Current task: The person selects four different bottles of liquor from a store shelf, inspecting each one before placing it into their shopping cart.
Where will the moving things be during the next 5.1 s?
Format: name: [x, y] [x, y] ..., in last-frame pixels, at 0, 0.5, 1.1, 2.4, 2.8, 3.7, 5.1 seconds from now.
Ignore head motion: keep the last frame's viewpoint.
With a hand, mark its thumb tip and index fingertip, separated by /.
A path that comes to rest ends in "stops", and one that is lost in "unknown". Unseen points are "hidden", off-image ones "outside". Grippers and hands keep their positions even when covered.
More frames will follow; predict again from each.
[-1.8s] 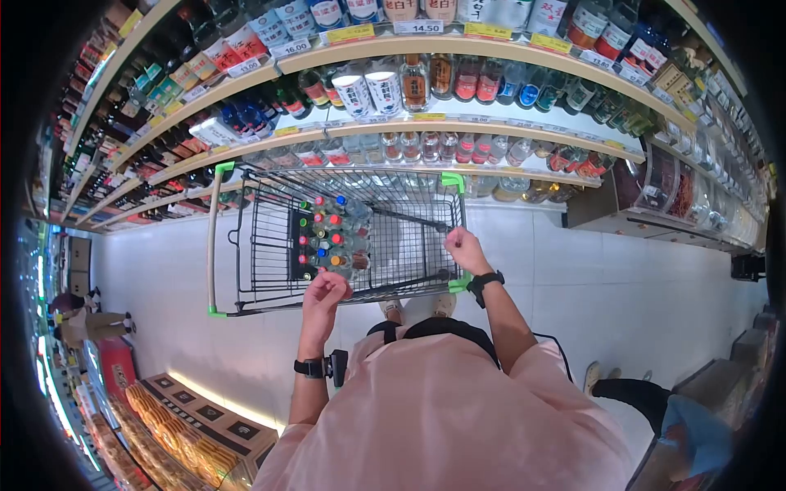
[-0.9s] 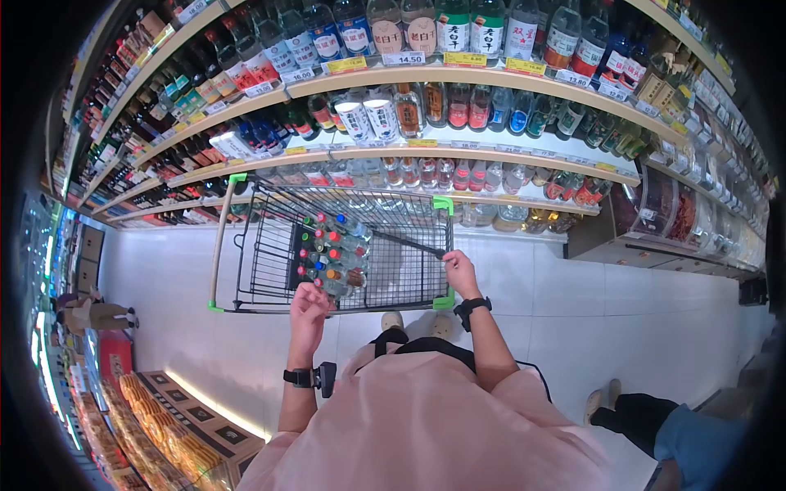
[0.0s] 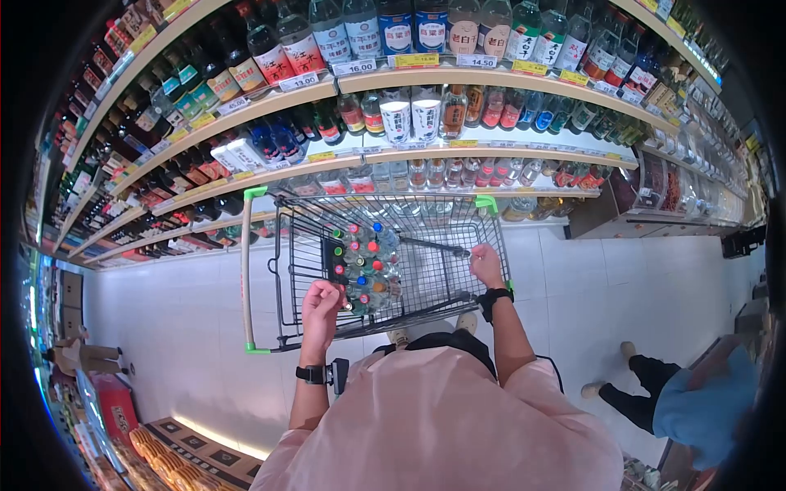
clear liquor bottle with gold cap and label: [454, 113] [454, 113] [454, 113] [490, 119] [438, 178] [333, 228] [330, 225]
left hand: [336, 290]/[332, 292] [329, 289]/[327, 289] [354, 306]/[348, 303] [367, 275]/[362, 273] [362, 240]/[368, 228] [298, 264]/[340, 253] [322, 264]/[327, 252]
right hand: [473, 254]/[474, 251] [471, 160]/[478, 156] [448, 97]/[462, 100] [507, 101]/[509, 99] [469, 129]/[464, 126] [336, 164]/[330, 154] [325, 193]/[331, 181]

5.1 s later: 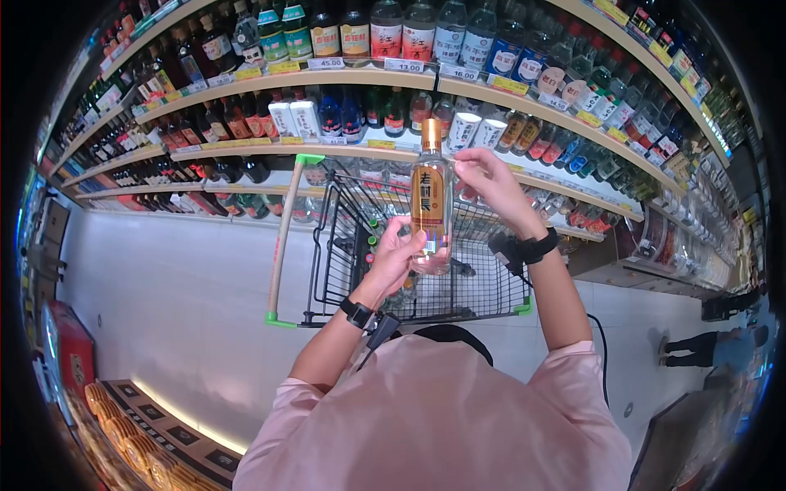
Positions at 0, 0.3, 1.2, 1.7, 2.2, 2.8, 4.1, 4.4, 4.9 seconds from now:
clear liquor bottle with gold cap and label: [431, 200] [441, 216] [469, 264] [446, 291] [413, 304] [392, 310] stops
left hand: [422, 232]/[423, 224] [434, 258]/[419, 225] [372, 279]/[371, 272] [365, 295]/[365, 289] [355, 321]/[354, 314] [351, 331]/[350, 324] [355, 300]/[357, 294] [367, 292]/[369, 278] [396, 275]/[394, 270]
right hand: [459, 165]/[454, 159] [449, 178]/[448, 172] [473, 267]/[479, 261] [452, 292]/[457, 286] [420, 309]/[422, 306] [398, 312]/[399, 311] [422, 289]/[423, 293] [460, 289]/[458, 283] [473, 286]/[474, 286]

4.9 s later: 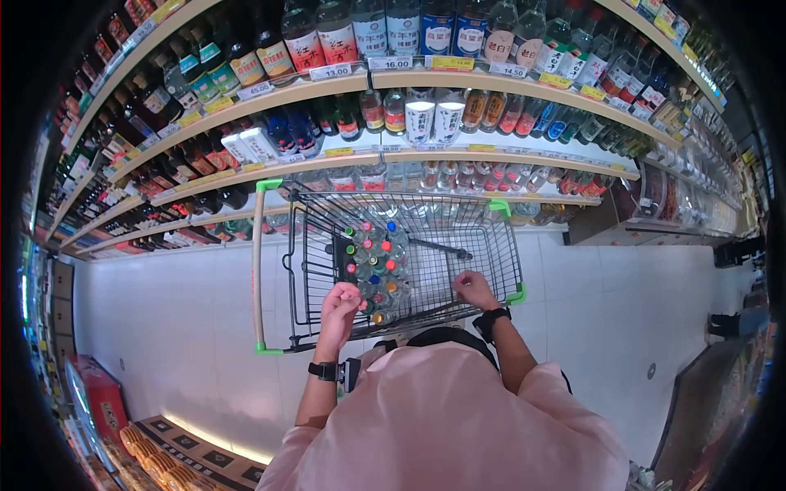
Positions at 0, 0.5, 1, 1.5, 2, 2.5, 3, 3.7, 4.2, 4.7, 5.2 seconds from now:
white liquor bottle with blue cap: [448, 118] [448, 118] [448, 118] [446, 120] [446, 121] [465, 114] [470, 147] [433, 168] [443, 200] [446, 187] [471, 181]
left hand: [357, 298]/[355, 293] [391, 283]/[389, 278] [396, 283]/[392, 275] [381, 302]/[374, 294] [390, 287]/[383, 281] [392, 263]/[388, 256] [433, 210]/[419, 183] [446, 204]/[429, 174] [444, 234]/[421, 203] [454, 227]/[438, 199] [465, 211]/[448, 188]
right hand: [454, 284]/[456, 285] [477, 265]/[474, 263] [470, 181]/[477, 161] [449, 119]/[459, 111] [449, 124]/[454, 107] [470, 128]/[469, 101] [485, 142]/[478, 116] [458, 164]/[442, 147] [469, 231]/[444, 176] [466, 188]/[449, 166] [486, 179]/[476, 171]

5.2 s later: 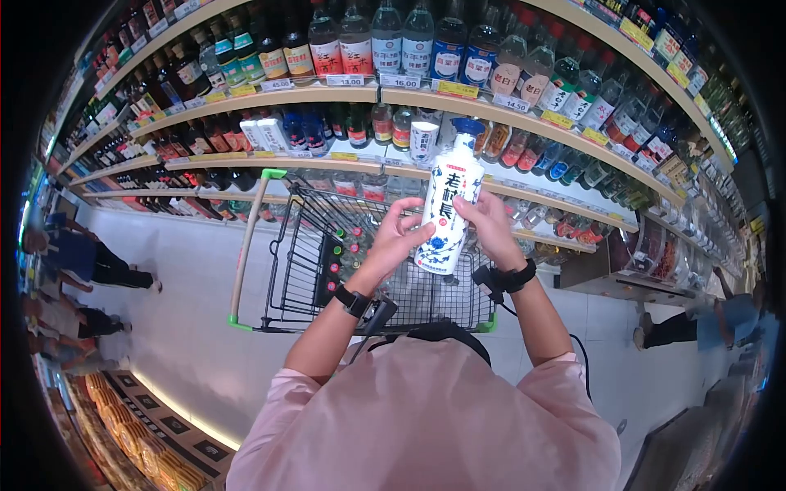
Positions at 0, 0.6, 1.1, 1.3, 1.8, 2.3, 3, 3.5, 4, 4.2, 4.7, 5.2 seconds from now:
white liquor bottle with blue cap: [450, 203] [467, 202] [465, 209] [482, 219] [471, 233] [449, 257] [409, 298] [388, 311] [376, 316] stops
left hand: [433, 228]/[424, 204] [446, 223]/[464, 209] [442, 244]/[470, 211] [471, 261]/[457, 218] [462, 272]/[440, 232] [364, 258]/[360, 249] [337, 294]/[336, 290] [332, 307]/[331, 302] [325, 307]/[324, 304] [326, 307]/[326, 303] [331, 300]/[329, 296] [346, 284]/[348, 281]
right hand: [457, 200]/[452, 192] [512, 207]/[497, 201] [523, 212]/[509, 202] [509, 205]/[512, 186] [472, 237]/[483, 219] [449, 264]/[460, 242] [413, 307]/[402, 292] [393, 312]/[382, 304] [379, 310]/[373, 309] [377, 312]/[371, 311] [381, 307]/[373, 305] [423, 295]/[416, 292]

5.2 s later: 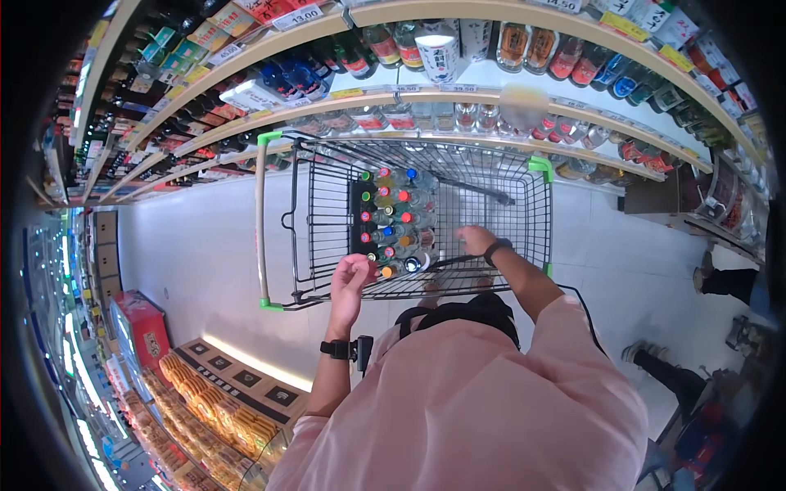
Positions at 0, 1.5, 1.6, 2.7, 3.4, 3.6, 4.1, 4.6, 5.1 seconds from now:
white liquor bottle with blue cap: [438, 54] [425, 54] [427, 56] [396, 115] [311, 217] [307, 233] [292, 245] [271, 243] [244, 373]
left hand: [362, 264]/[365, 258] [338, 280]/[334, 267] [334, 284]/[329, 270] [361, 211]/[351, 181] [392, 216]/[373, 164] [395, 220]/[368, 174] [384, 232]/[358, 178] [413, 228]/[297, 174] [306, 333]/[350, 231]
right hand: [466, 243]/[459, 239] [426, 60]/[449, 46] [429, 57]/[445, 42] [414, 88]/[435, 30] [423, 57]/[403, 64] [381, 106]/[384, 82] [361, 159]/[355, 106] [343, 181]/[382, 126] [425, 194]/[417, 192]

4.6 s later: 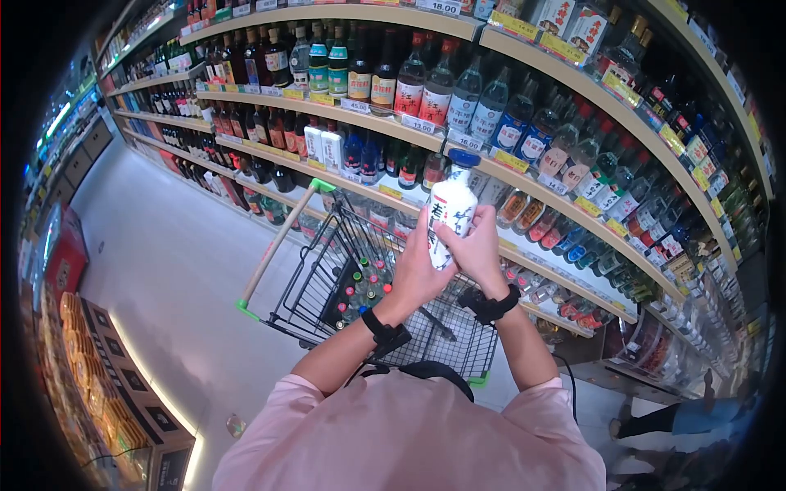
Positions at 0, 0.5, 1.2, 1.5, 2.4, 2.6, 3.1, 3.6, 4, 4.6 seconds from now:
white liquor bottle with blue cap: [450, 214] [418, 249] [455, 248] [455, 276] [445, 315] [437, 307] [420, 295] [413, 298] [413, 294] [412, 292]
left hand: [462, 264]/[420, 206] [395, 285]/[437, 248] [442, 286]/[423, 232] [386, 288]/[373, 257] [345, 334]/[342, 311] [349, 343]/[351, 320] [344, 343]/[346, 325] [338, 347]/[337, 331] [342, 342]/[339, 327] [345, 338]/[344, 323]
right hand: [441, 224]/[465, 211] [487, 241]/[475, 244] [448, 256]/[459, 236] [457, 278]/[468, 262] [441, 324]/[450, 310] [432, 315]/[442, 300] [422, 301]/[424, 286] [415, 303]/[417, 289] [416, 303]/[416, 284] [416, 301]/[422, 286]

